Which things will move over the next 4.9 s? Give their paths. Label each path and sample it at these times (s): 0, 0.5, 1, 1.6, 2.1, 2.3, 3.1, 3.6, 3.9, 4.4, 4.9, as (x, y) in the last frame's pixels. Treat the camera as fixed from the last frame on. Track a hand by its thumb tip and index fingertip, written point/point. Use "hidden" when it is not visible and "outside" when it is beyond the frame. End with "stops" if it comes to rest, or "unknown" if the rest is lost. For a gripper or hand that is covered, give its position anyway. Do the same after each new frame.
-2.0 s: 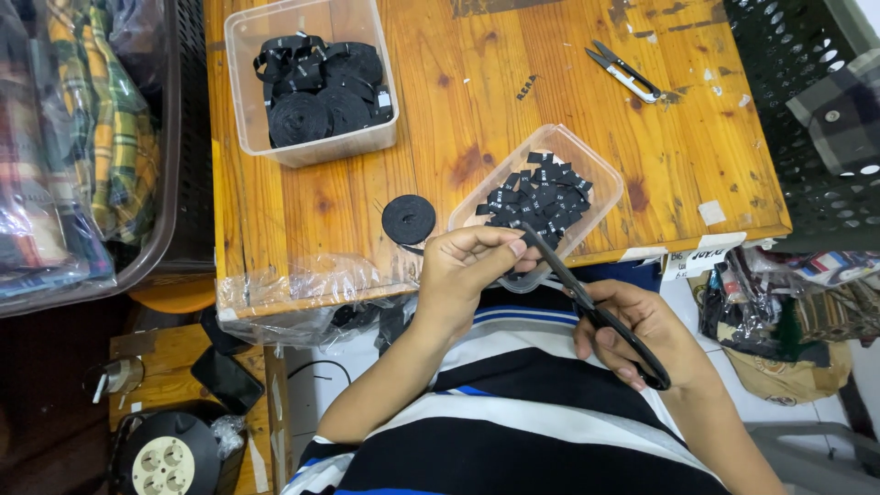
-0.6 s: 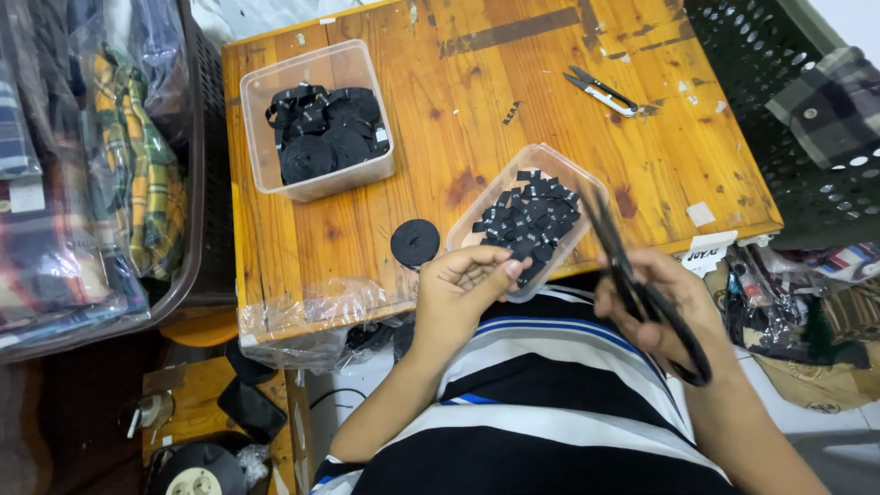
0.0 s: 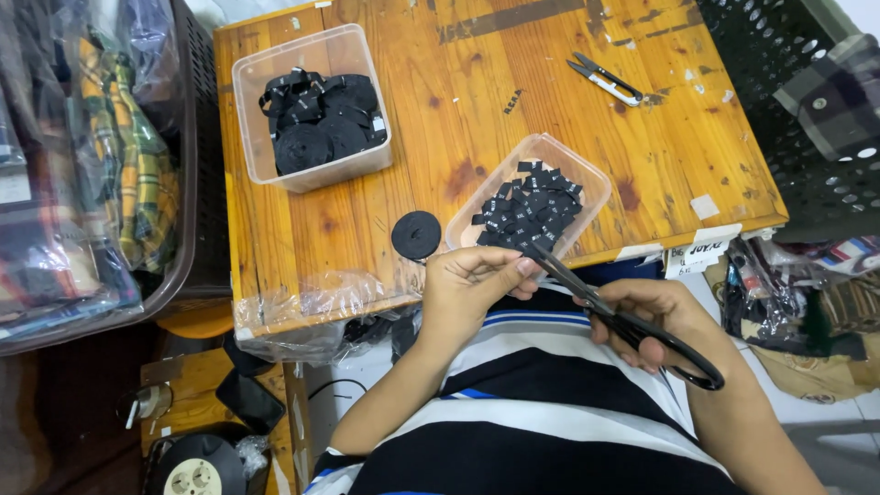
large black scissors: (610, 313) (604, 313) (602, 312) (599, 309) (605, 303) (621, 267) (605, 245) (624, 235) (622, 235) (612, 247) (562, 266)
roll of black label tape: (415, 235) (415, 235) (415, 235) (415, 235) (415, 235) (415, 235) (415, 235) (404, 242) (374, 248) (434, 274) (456, 275)
left hand: (528, 268)/(529, 258) (529, 271)/(527, 259) (526, 270)/(528, 259) (526, 269)/(527, 258) (528, 261)/(527, 249) (519, 254)/(516, 244) (441, 273)/(423, 190) (416, 274)/(415, 212) (387, 273)/(393, 226) (467, 311)/(457, 267) (485, 302)/(465, 257)
right hand: (648, 350)/(586, 306) (602, 337)/(579, 309) (596, 326)/(577, 311) (623, 344)/(569, 306) (622, 331)/(585, 301) (635, 296)/(601, 247) (565, 265)/(579, 221) (587, 250)/(605, 209) (583, 244)/(603, 209) (566, 282)/(595, 219) (541, 304)/(551, 246)

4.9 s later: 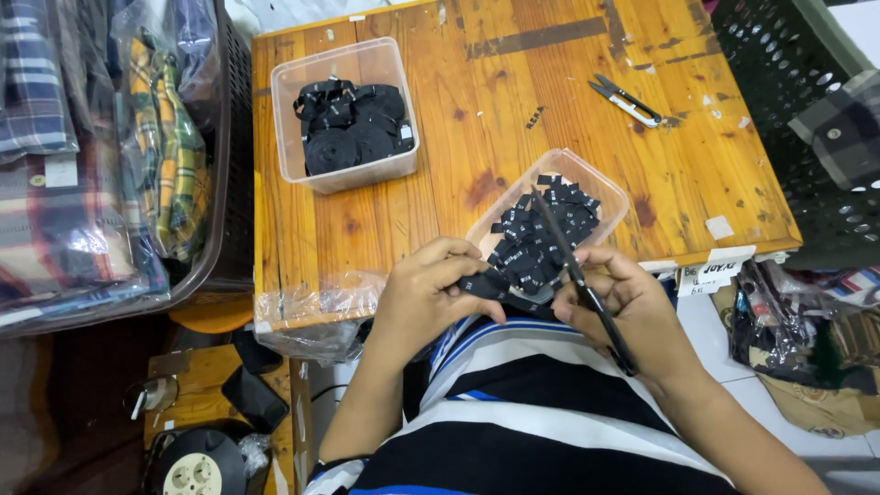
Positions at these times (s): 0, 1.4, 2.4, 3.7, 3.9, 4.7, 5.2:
large black scissors: (582, 282) (543, 274) (650, 218) (652, 227) (655, 224) (674, 242) (673, 242)
roll of black label tape: (481, 285) (449, 279) (310, 245) (320, 237) (321, 238) (322, 245) (322, 246)
left hand: (508, 312)/(490, 267) (464, 288)/(460, 271) (315, 247)/(321, 233) (312, 229)/(310, 216) (312, 229)/(313, 213) (316, 234)/(316, 215) (316, 235)/(318, 217)
right hand: (560, 318)/(572, 262) (499, 333)/(507, 261) (621, 255)/(616, 200) (624, 254)/(618, 206) (630, 247)/(623, 204) (641, 278)/(644, 225) (638, 279)/(642, 224)

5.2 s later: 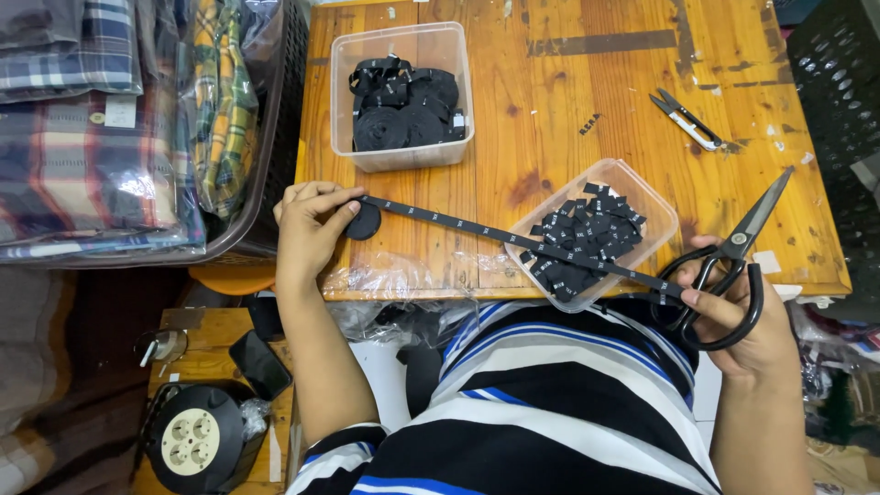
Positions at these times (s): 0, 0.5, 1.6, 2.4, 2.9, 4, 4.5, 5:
large black scissors: (726, 264) (718, 266) (675, 297) (631, 259) (692, 257) (646, 335) (639, 332) (634, 330)
left hand: (358, 206)/(361, 189) (342, 193)/(349, 179) (561, 263)/(571, 260) (606, 293)/(610, 267) (542, 267)/(548, 258) (552, 259)/(558, 247) (566, 267)/(575, 267) (565, 267)/(573, 265)
right hand: (682, 297)/(695, 241) (674, 299)/(688, 242) (633, 341)/(645, 262) (608, 303)/(612, 196) (675, 306)/(657, 230) (637, 353)/(608, 311) (630, 354)/(601, 310) (629, 349)/(599, 310)

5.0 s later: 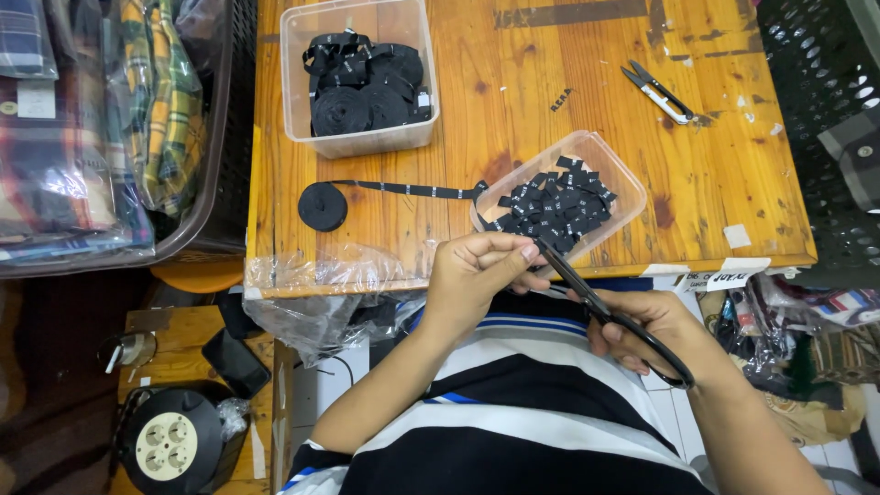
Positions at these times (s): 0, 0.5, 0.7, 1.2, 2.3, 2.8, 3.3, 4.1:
large black scissors: (605, 312) (601, 308) (601, 308) (598, 305) (603, 231) (631, 222) (647, 310) (610, 314)
left hand: (533, 252)/(541, 249) (531, 251)/(536, 246) (530, 250)/(538, 245) (528, 247)/(537, 241) (554, 271)/(551, 246) (554, 279)/(558, 267) (522, 251)/(527, 243) (541, 258)/(548, 258)
right hand: (601, 331)/(570, 293) (598, 329)/(567, 291) (597, 328)/(567, 291) (593, 326)/(564, 292) (555, 269)/(575, 209) (583, 250)/(604, 197) (651, 363)/(600, 287) (609, 335)/(571, 300)

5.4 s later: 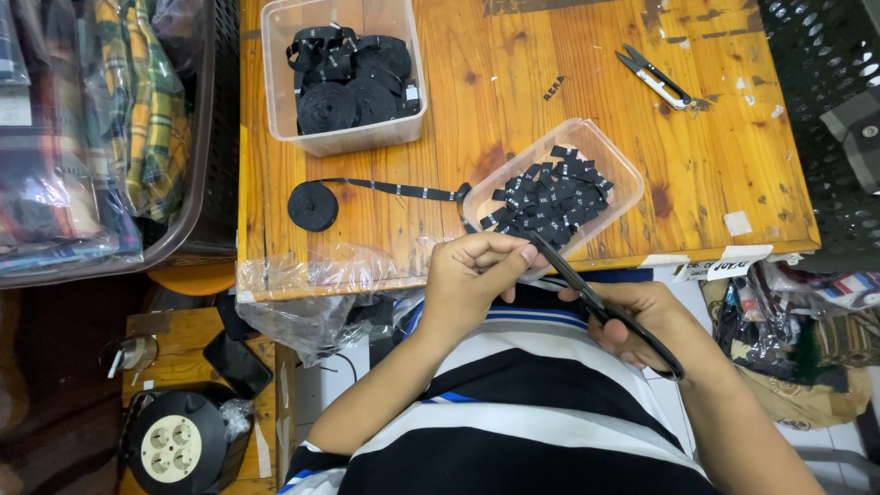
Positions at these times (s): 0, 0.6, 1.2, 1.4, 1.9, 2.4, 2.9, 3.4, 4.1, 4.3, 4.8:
large black scissors: (600, 305) (631, 264) (612, 224) (620, 220) (661, 279) (612, 319) (609, 314) (605, 311) (600, 308) (600, 306) (638, 260)
left hand: (533, 253)/(536, 245) (527, 248)/(542, 240) (543, 267)/(551, 257) (543, 271)/(554, 259) (532, 263)/(535, 257) (541, 265)/(543, 265) (536, 264)/(545, 257) (539, 264)/(547, 262) (540, 260)/(544, 255) (540, 259)/(544, 253) (543, 272)/(544, 253)
right hand: (600, 327)/(562, 293) (637, 298)/(599, 241) (556, 258)/(583, 200) (568, 253)/(594, 197) (638, 347)/(624, 253) (626, 368)/(573, 293) (615, 338)/(568, 297) (597, 334)/(568, 297) (598, 337)/(565, 293) (597, 336)/(565, 293) (613, 294)/(607, 230)

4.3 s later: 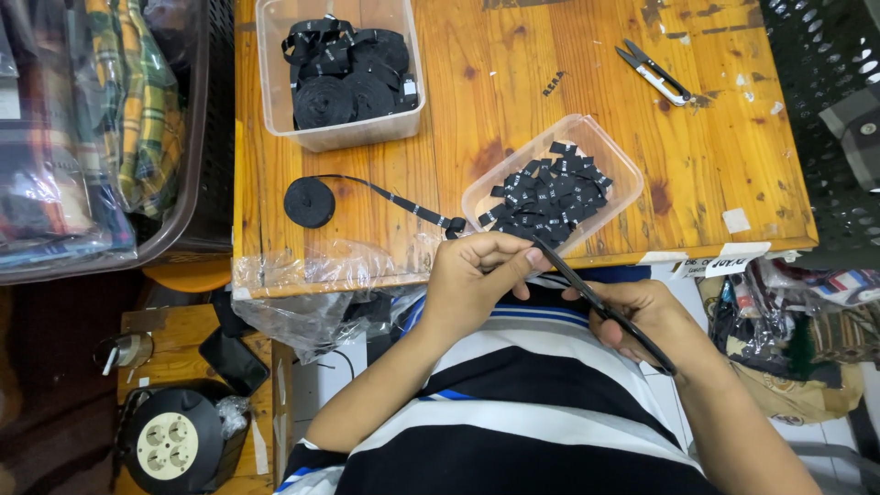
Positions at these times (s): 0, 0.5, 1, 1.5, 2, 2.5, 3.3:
large black scissors: (600, 302) (639, 255) (634, 227) (638, 274) (610, 312) (600, 309) (597, 307)
left hand: (540, 255)/(544, 249) (544, 268)/(544, 249) (553, 278)/(557, 269) (529, 254)/(535, 248) (532, 257)/(532, 252) (537, 261)/(537, 256) (536, 262)/(537, 257)
right hand: (596, 333)/(565, 290) (613, 290)/(608, 226) (579, 256)/(603, 202) (616, 338)/(606, 245) (592, 351)/(567, 290) (577, 337)/(564, 292) (575, 332)/(566, 297)

